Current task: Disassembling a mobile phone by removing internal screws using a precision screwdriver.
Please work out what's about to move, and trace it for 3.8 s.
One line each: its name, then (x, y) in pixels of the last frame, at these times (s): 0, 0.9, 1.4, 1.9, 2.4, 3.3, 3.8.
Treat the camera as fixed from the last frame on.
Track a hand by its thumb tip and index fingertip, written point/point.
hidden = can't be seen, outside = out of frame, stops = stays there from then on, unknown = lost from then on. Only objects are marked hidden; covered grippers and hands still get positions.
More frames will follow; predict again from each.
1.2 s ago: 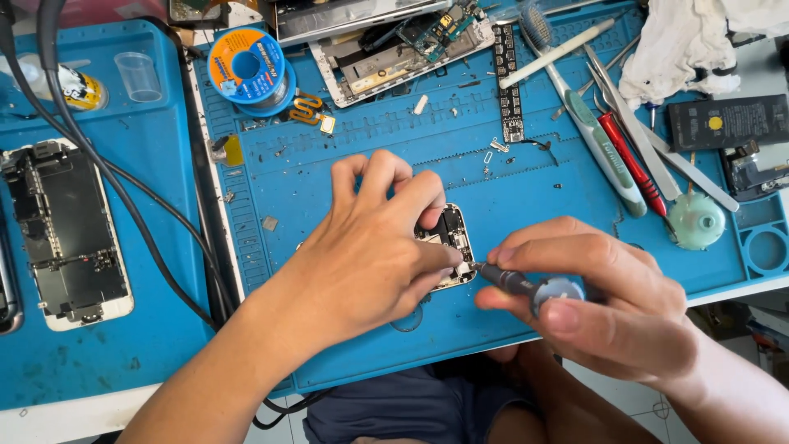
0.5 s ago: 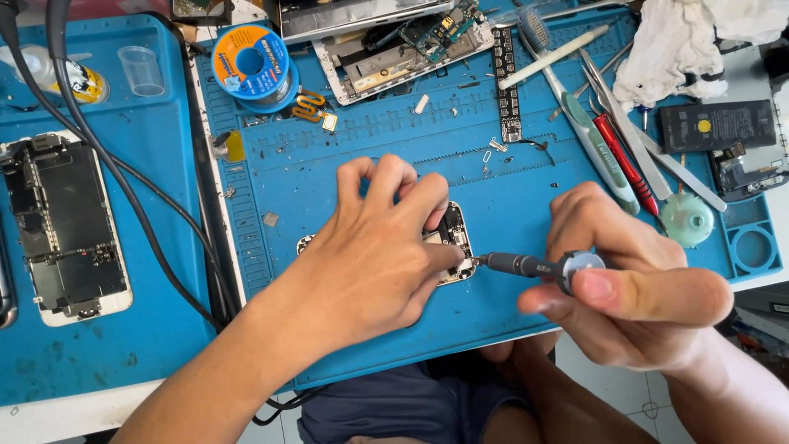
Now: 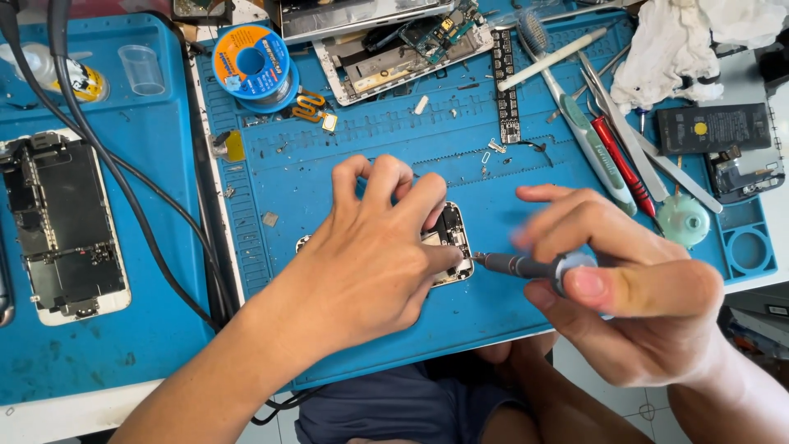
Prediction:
grey precision screwdriver: (538, 268) (532, 284) (544, 289) (535, 285) (548, 270) (585, 218) (587, 219)
left hand: (437, 263)/(431, 271) (456, 242)/(442, 235) (460, 248)/(446, 213) (460, 253)/(435, 212) (458, 255)/(437, 213) (460, 250)/(440, 212) (467, 253)/(442, 214)
right hand: (542, 287)/(562, 290) (541, 306)/(569, 311) (546, 302)/(569, 316) (548, 302)/(524, 263) (527, 283)/(505, 246) (538, 248)/(654, 191) (543, 247)/(659, 194)

